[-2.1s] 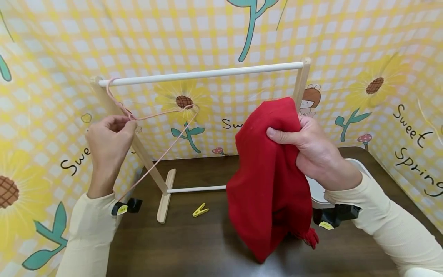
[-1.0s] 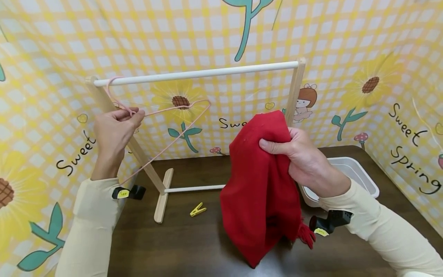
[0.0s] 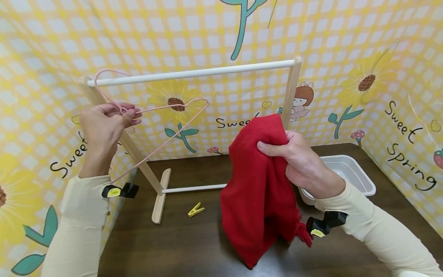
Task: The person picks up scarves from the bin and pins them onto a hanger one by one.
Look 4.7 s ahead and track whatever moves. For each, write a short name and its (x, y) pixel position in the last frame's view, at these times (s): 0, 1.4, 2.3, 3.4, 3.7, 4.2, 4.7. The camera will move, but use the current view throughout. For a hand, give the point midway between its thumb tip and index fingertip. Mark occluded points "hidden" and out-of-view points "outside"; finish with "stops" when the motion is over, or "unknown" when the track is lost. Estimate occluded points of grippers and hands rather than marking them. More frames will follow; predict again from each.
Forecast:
pink wire hanger: (124, 113) (162, 132) (176, 141) (187, 145) (184, 143) (184, 138) (192, 137)
red fringed scarf: (260, 191) (252, 183) (239, 182) (217, 178) (224, 184) (220, 194) (224, 197)
left hand: (132, 110) (166, 128) (178, 138) (188, 143) (189, 140) (188, 134) (195, 134)
right hand: (249, 139) (243, 133) (229, 122) (209, 113) (219, 123) (230, 133) (232, 142)

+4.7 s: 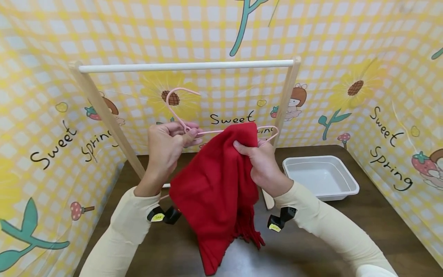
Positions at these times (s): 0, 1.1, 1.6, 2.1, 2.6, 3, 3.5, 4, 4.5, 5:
pink wire hanger: (189, 132) (196, 138) (193, 138) (196, 138) (191, 138) (189, 138) (190, 138) (189, 138) (197, 136) (203, 136)
red fringed scarf: (219, 194) (219, 202) (218, 204) (219, 206) (216, 205) (214, 205) (212, 207) (214, 206) (214, 208) (214, 212)
left hand: (192, 129) (199, 134) (196, 133) (199, 134) (194, 133) (191, 132) (193, 133) (192, 134) (200, 134) (207, 135)
right hand: (228, 139) (219, 144) (230, 154) (232, 148) (222, 155) (219, 158) (204, 171) (218, 160) (192, 185) (190, 183)

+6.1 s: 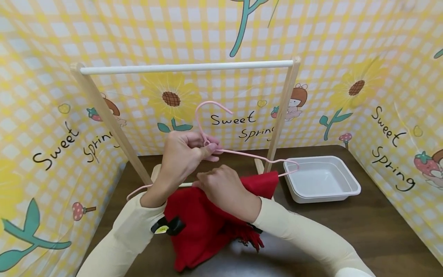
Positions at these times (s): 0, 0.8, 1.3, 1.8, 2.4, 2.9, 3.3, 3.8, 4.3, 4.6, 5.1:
pink wire hanger: (207, 145) (192, 139) (190, 141) (191, 145) (190, 144) (194, 142) (200, 141) (202, 142) (208, 146) (212, 150) (212, 138)
left hand: (211, 145) (197, 138) (194, 141) (194, 145) (194, 144) (199, 142) (203, 144) (206, 143) (211, 151) (217, 152) (216, 140)
right hand: (193, 186) (227, 184) (236, 178) (239, 171) (238, 172) (223, 187) (191, 194) (190, 189) (199, 171) (203, 178) (189, 186)

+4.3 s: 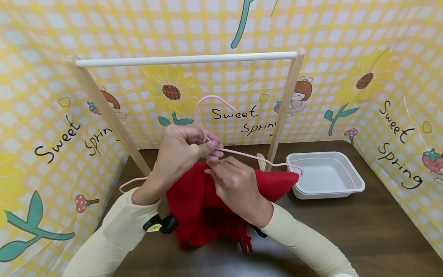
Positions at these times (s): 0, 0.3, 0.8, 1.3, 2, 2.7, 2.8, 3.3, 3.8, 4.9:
pink wire hanger: (207, 142) (211, 147) (211, 134) (211, 130) (217, 137) (191, 126) (189, 126) (182, 121) (170, 122) (169, 127)
red fringed scarf: (211, 206) (212, 208) (209, 208) (207, 211) (203, 216) (200, 202) (199, 202) (196, 200) (195, 200) (200, 208)
left hand: (209, 147) (216, 148) (215, 136) (216, 132) (222, 141) (197, 127) (196, 126) (188, 122) (179, 122) (177, 124)
right hand: (198, 167) (203, 174) (188, 182) (176, 178) (171, 177) (233, 188) (240, 185) (223, 190) (217, 195) (223, 188)

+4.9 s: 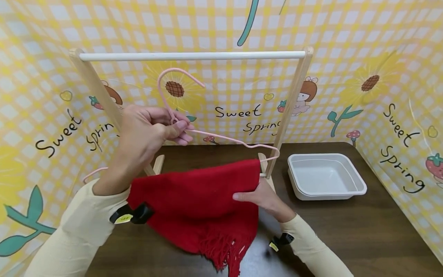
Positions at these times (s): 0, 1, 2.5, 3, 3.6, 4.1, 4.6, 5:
pink wire hanger: (174, 125) (179, 134) (183, 131) (187, 131) (196, 134) (204, 138) (202, 132) (206, 135)
red fringed scarf: (202, 207) (201, 208) (205, 212) (209, 218) (208, 217) (205, 219) (206, 223) (205, 224)
left hand: (182, 122) (184, 132) (189, 132) (193, 132) (199, 137) (208, 141) (208, 134) (210, 138)
right hand: (225, 187) (214, 183) (185, 188) (161, 187) (168, 177) (168, 174) (152, 189) (155, 183)

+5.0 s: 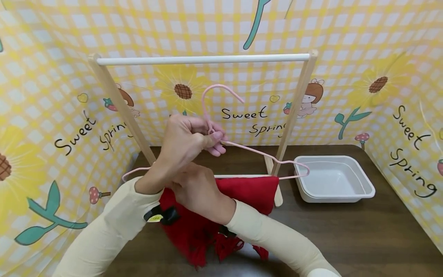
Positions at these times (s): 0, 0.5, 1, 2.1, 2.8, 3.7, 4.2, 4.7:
pink wire hanger: (212, 135) (212, 141) (194, 138) (180, 130) (184, 112) (195, 124) (196, 129) (186, 128)
red fringed scarf: (210, 221) (209, 224) (203, 215) (200, 206) (197, 201) (199, 210) (198, 210) (201, 206)
left hand: (216, 137) (214, 144) (199, 138) (186, 130) (189, 114) (201, 125) (200, 131) (192, 130)
right hand: (163, 180) (164, 182) (203, 183) (231, 170) (162, 175) (153, 170) (152, 168) (153, 180)

